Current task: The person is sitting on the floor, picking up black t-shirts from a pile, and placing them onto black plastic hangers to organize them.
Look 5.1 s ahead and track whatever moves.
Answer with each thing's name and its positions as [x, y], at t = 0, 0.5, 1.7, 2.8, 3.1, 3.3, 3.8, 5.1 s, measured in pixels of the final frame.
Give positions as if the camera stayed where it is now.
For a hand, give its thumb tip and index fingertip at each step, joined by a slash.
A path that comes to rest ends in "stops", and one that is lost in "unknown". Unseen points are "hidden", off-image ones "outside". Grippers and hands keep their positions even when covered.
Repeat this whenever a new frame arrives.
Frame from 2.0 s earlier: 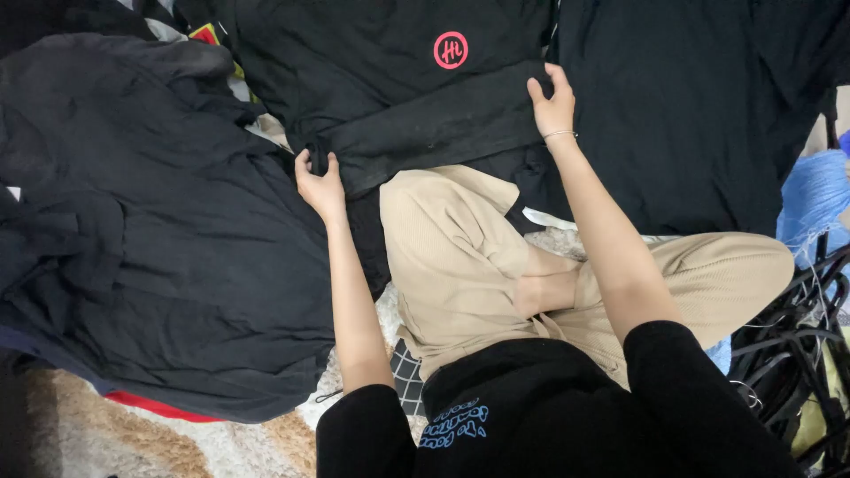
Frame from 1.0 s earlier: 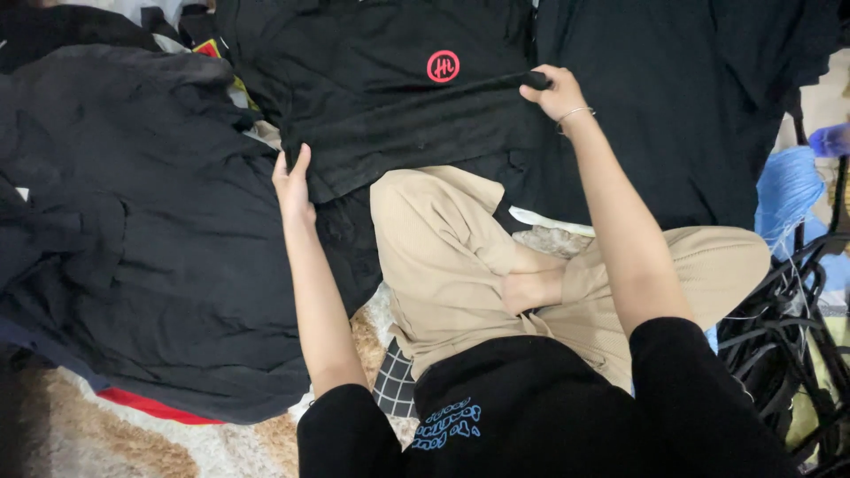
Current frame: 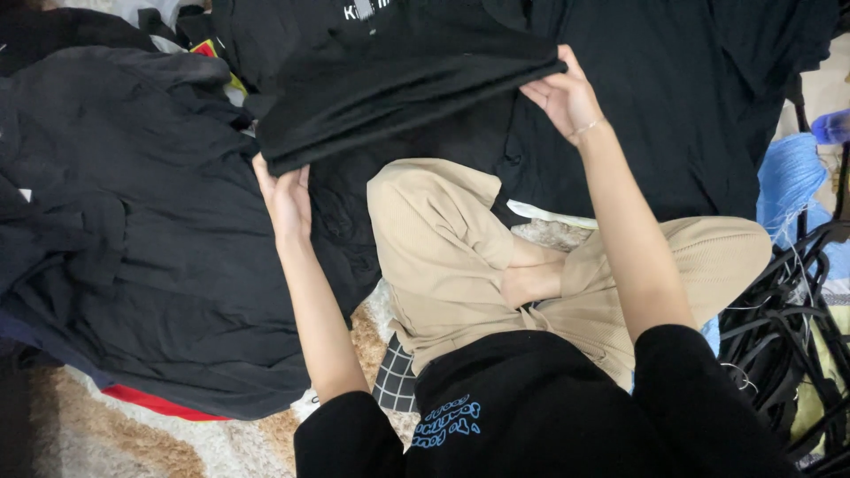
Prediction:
black t-shirt with red Hi logo: [405, 80] [413, 113] [420, 133] [424, 130] [444, 129] [477, 125] [596, 126] [690, 158]
left hand: [296, 168]/[275, 144] [305, 181]/[316, 174] [300, 163]/[310, 181] [312, 170]/[320, 158] [327, 160]/[318, 139] [355, 148]/[342, 125] [457, 126]/[445, 102] [570, 156]/[571, 123]
right hand: [546, 83]/[551, 54] [546, 116]/[539, 111] [552, 105]/[543, 119] [543, 110]/[554, 73] [579, 106]/[593, 63] [624, 106]/[642, 62] [751, 139]/[785, 90] [819, 213]/[849, 174]

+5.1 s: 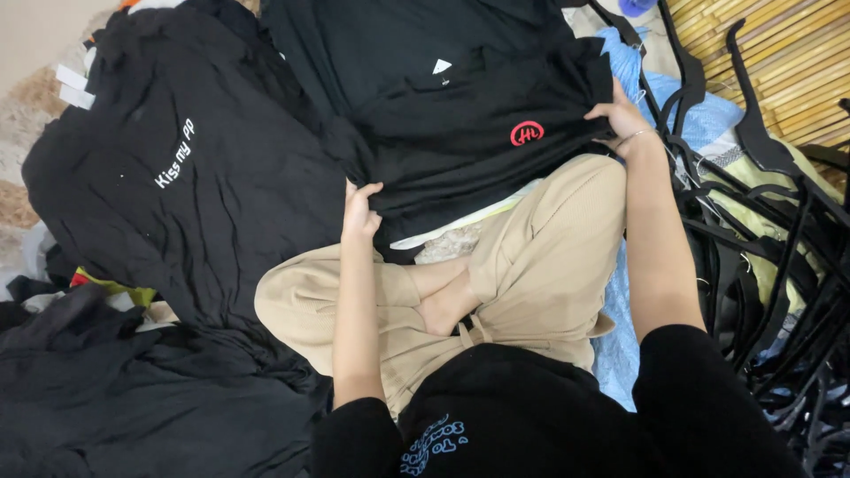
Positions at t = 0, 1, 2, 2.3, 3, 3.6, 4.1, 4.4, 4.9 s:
black t-shirt with red Hi logo: [471, 133] [465, 129] [465, 133] [458, 132] [454, 131] [457, 128] [453, 136] stops
left hand: [379, 188]/[366, 160] [368, 179]/[324, 157] [370, 179]/[334, 151] [407, 164]/[395, 131] [404, 142]/[351, 118] stops
right hand: [594, 118]/[598, 71] [577, 119]/[587, 92] [589, 84]/[598, 61] [514, 108]/[513, 74] [517, 96]/[527, 58] [516, 90]/[553, 51] [523, 84]/[553, 51] [538, 84]/[558, 58] [570, 130]/[580, 126]

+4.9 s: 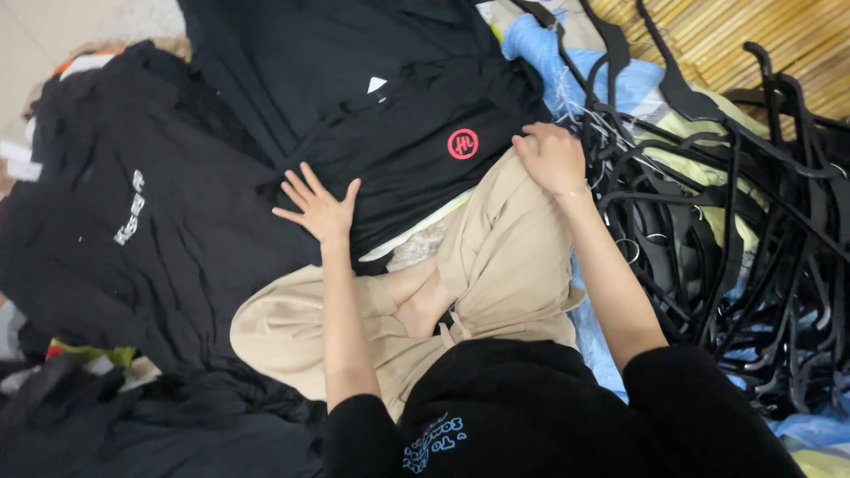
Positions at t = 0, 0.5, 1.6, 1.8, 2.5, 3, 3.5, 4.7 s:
black plastic hanger: hidden hidden hidden hidden [773, 345] [742, 334] [728, 323] [777, 320]
left hand: [360, 180]/[304, 163] [461, 178]/[427, 145] [615, 233]/[620, 192] [656, 262]/[676, 224] [692, 325]/[718, 316] [692, 319]/[715, 309] [692, 317]/[713, 308] [704, 296]/[736, 283]
right hand: [513, 139]/[523, 132] [547, 156]/[575, 120] [618, 253]/[627, 230] [704, 288]/[712, 267] [745, 381]/[798, 378] [721, 373]/[767, 362] [713, 356]/[758, 350] [757, 338]/[802, 336]

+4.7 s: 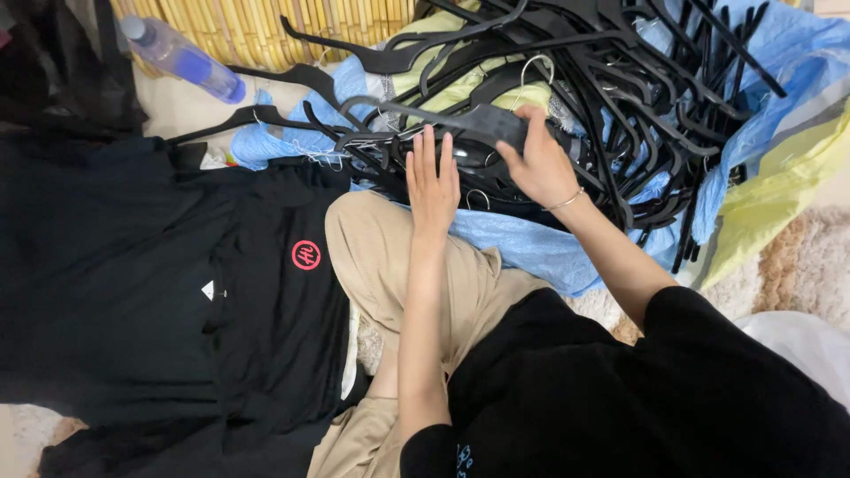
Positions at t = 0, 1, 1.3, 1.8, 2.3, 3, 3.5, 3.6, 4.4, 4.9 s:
black t-shirt with red Hi logo: [279, 289] [279, 289] [279, 289] [279, 289] [279, 289] [279, 289] [279, 289] [279, 289] [248, 269] [241, 271]
black plastic hanger: [497, 125] [353, 194] [300, 225] [243, 286] [226, 285] [203, 227] [186, 186] [185, 177] [181, 170] [177, 168]
left hand: [453, 157]/[448, 132] [339, 215]/[333, 223] [290, 251]/[292, 266] [257, 318]/[267, 332] [246, 315]/[247, 326] [225, 300]/[212, 304] [208, 303]/[177, 310] [207, 311]/[181, 315] [177, 301]/[189, 313] [159, 304]/[184, 319]
right hand: [502, 148]/[520, 117] [369, 206]/[358, 175] [312, 235]/[294, 209] [257, 288]/[239, 262] [237, 285]/[209, 265] [222, 228]/[179, 211] [203, 191]/[170, 160] [202, 182]/[170, 150] [196, 178]/[167, 143] [193, 175]/[165, 141]

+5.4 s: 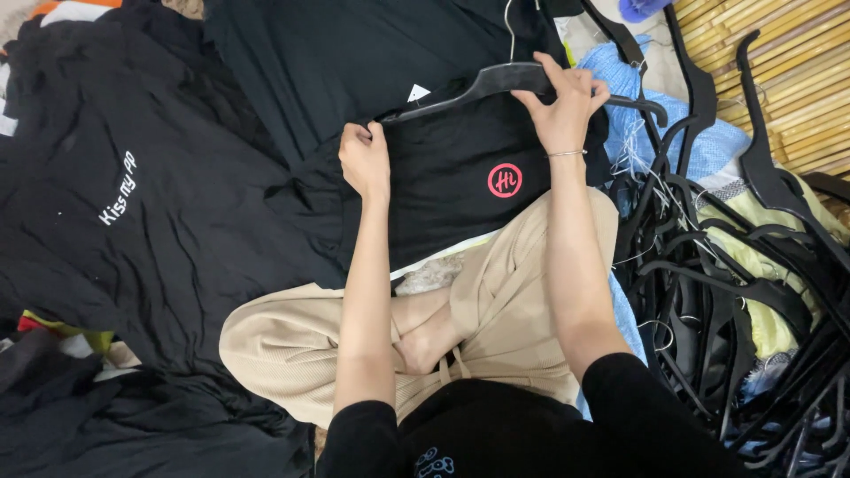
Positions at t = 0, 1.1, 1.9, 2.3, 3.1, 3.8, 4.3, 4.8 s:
black t-shirt with red Hi logo: [446, 175] [411, 184] [392, 186] [386, 188] [384, 191] [399, 187] [406, 181] [415, 176]
black plastic hanger: [511, 77] [467, 86] [440, 95] [430, 100] [415, 114] [407, 121] [388, 110] [376, 111]
left hand: [371, 126]/[370, 143] [374, 125]/[370, 144] [361, 117]/[360, 140] [375, 117]/[374, 139] [390, 120]/[381, 123] [400, 126]/[389, 114] [388, 132]/[367, 101] [391, 123]/[350, 99]
right hand: [510, 92]/[535, 56] [471, 100]/[486, 60] [459, 108]/[455, 69] [447, 114]/[446, 75] [439, 129]/[429, 90] [429, 133]/[416, 96] [459, 84]/[469, 54] [446, 124]/[438, 100]

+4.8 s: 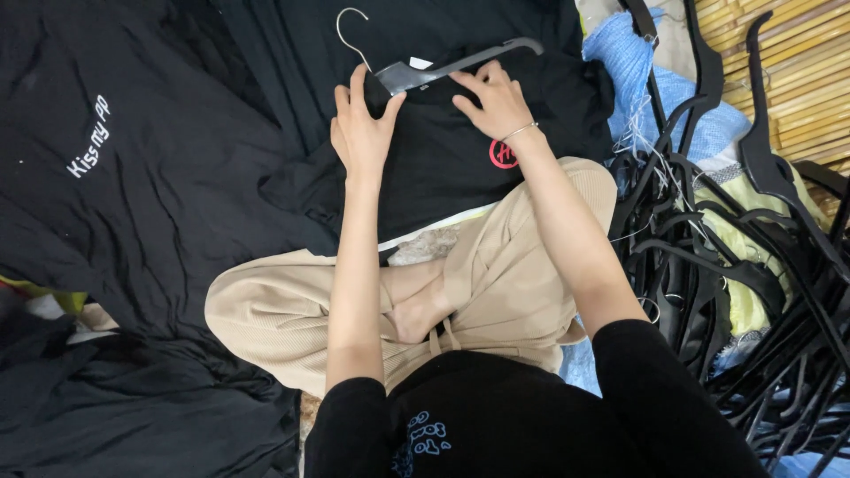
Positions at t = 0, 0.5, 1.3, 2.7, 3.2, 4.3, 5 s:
black plastic hanger: [388, 81] [386, 82] [378, 77] [362, 92] [364, 95] stops
left hand: [403, 96]/[361, 66] [397, 98]/[360, 76] [385, 95]/[351, 73] [381, 99]/[346, 88] [384, 100]/[351, 91] [389, 99]/[356, 93] [381, 99]/[356, 94]
right hand: [458, 101]/[452, 74] [488, 67]/[491, 56] [547, 34]/[501, 42] [513, 48]/[508, 50] [512, 49]/[516, 49] [511, 58]/[516, 61] [513, 57]/[515, 57]

